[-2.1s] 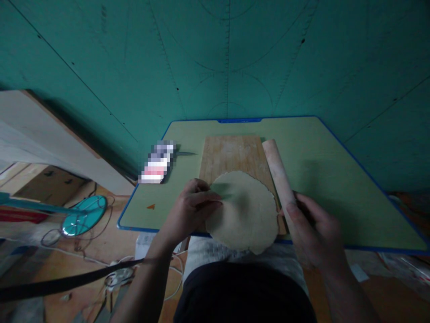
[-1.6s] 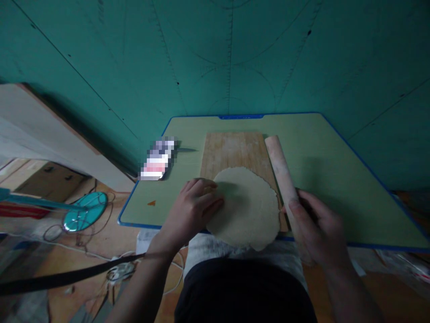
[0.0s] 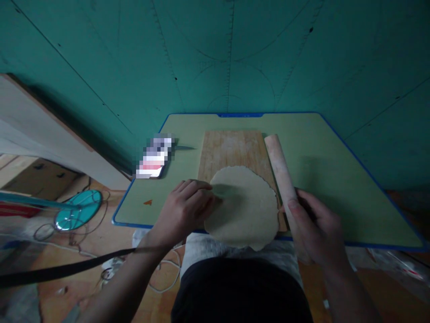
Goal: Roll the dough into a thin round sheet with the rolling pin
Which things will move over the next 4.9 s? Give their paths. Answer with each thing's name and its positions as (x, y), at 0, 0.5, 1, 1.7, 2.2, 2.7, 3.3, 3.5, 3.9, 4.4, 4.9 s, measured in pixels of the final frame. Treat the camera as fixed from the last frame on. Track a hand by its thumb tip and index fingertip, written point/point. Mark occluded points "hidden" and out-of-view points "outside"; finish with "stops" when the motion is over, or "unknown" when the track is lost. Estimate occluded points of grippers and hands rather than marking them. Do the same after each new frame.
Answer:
flat round dough sheet: (241, 206) (241, 206) (241, 205) (241, 205) (243, 203) (244, 206) (240, 207) (241, 206) (244, 205) (240, 207) (215, 172)
left hand: (215, 198)/(214, 199) (222, 201)/(221, 201) (191, 188)/(193, 189) (218, 220)/(226, 204) (226, 221)/(227, 198) (222, 225)/(227, 204) (238, 243)/(243, 217) (236, 232)/(240, 223) (228, 204)/(234, 204) (227, 236)/(245, 214) (185, 162)/(189, 173)
right hand: (288, 198)/(281, 196) (289, 198)/(282, 197) (290, 200)/(284, 199) (296, 205)/(291, 204) (294, 204)/(287, 204) (292, 205)/(286, 199) (288, 202)/(281, 196) (288, 203)/(279, 198) stops

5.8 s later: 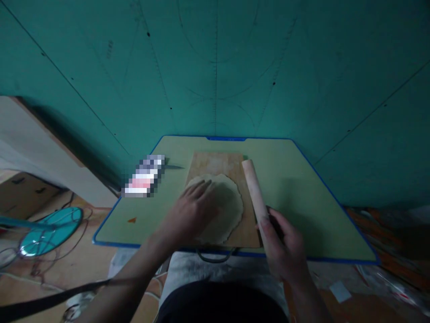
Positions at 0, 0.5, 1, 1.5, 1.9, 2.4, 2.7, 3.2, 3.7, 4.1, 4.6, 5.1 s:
flat round dough sheet: (214, 208) (214, 211) (215, 211) (216, 211) (215, 212) (217, 211) (216, 212) (215, 211) (226, 212) stops
left hand: (218, 207)/(219, 188) (206, 228)/(211, 211) (193, 228)/(193, 205) (193, 226)/(200, 210) (194, 227)/(201, 207) (200, 209)/(207, 202) (208, 198)/(212, 190) (215, 216)/(216, 197) (258, 254)/(242, 205) (213, 227)/(209, 197) (209, 224)/(211, 205) (208, 222)/(212, 204)

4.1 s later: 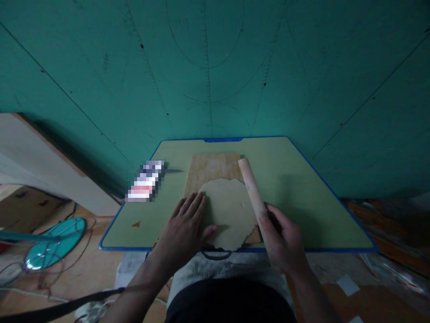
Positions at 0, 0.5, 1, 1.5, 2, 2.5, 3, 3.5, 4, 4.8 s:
left hand: (215, 226)/(209, 197) (211, 223)/(211, 205) (210, 222)/(213, 204) (210, 222)/(212, 207) (224, 236)/(227, 215) (223, 230)/(228, 217) (222, 228)/(226, 220) (233, 232)/(228, 198) (229, 228)/(226, 204) (220, 216)/(222, 213)

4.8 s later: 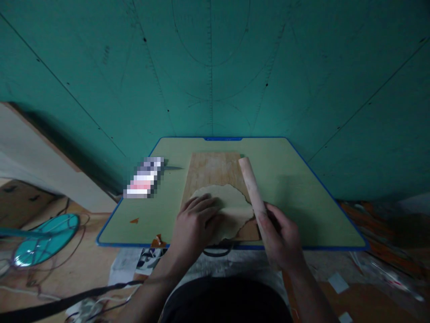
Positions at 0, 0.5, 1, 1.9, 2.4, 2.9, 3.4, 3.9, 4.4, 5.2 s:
wooden rolling pin: (259, 209) (259, 208) (259, 210) (259, 210) (224, 202) (211, 219) (212, 199) (211, 224) (211, 220) (209, 215)
left hand: (220, 214)/(221, 211) (217, 210)/(217, 192) (216, 226)/(220, 209) (210, 226)/(212, 210) (182, 214)/(180, 191) (194, 229)/(198, 206) (199, 192)/(197, 180) (203, 251)/(197, 217) (212, 235)/(200, 207) (182, 224)/(193, 211)
right hand: (259, 213)/(254, 208) (260, 214)/(255, 209) (259, 214)/(253, 209) (259, 214)/(252, 212) (240, 210)/(228, 198) (228, 222)/(217, 206) (218, 187)/(219, 173) (223, 248)/(221, 214) (219, 237)/(222, 206) (226, 239)/(218, 232)

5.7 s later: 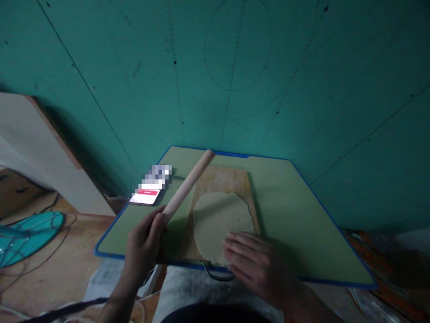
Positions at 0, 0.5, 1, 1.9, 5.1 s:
flat round dough sheet: (223, 226) (222, 215) (231, 224) (225, 207) (226, 199)
wooden rolling pin: (179, 196) (182, 200) (179, 200) (178, 202) (271, 192)
right hand: (230, 264)/(222, 256) (243, 229)/(232, 233) (229, 178)/(228, 174) (208, 205)/(214, 182) (271, 170)/(265, 176)

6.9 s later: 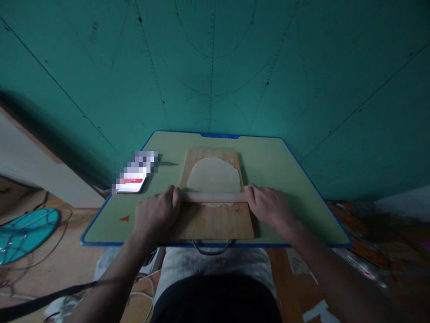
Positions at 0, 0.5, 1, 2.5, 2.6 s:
wooden rolling pin: (212, 196) (212, 196) (220, 196) (226, 192) (219, 212)
left hand: (175, 197)/(172, 200) (177, 187)/(175, 196) (113, 166)/(155, 165) (125, 173)/(149, 166) (126, 175)/(148, 166)
right hand: (247, 190)/(249, 195) (248, 188)/(246, 191) (247, 188)/(248, 195) (251, 189)/(252, 208) (250, 193)/(251, 210)

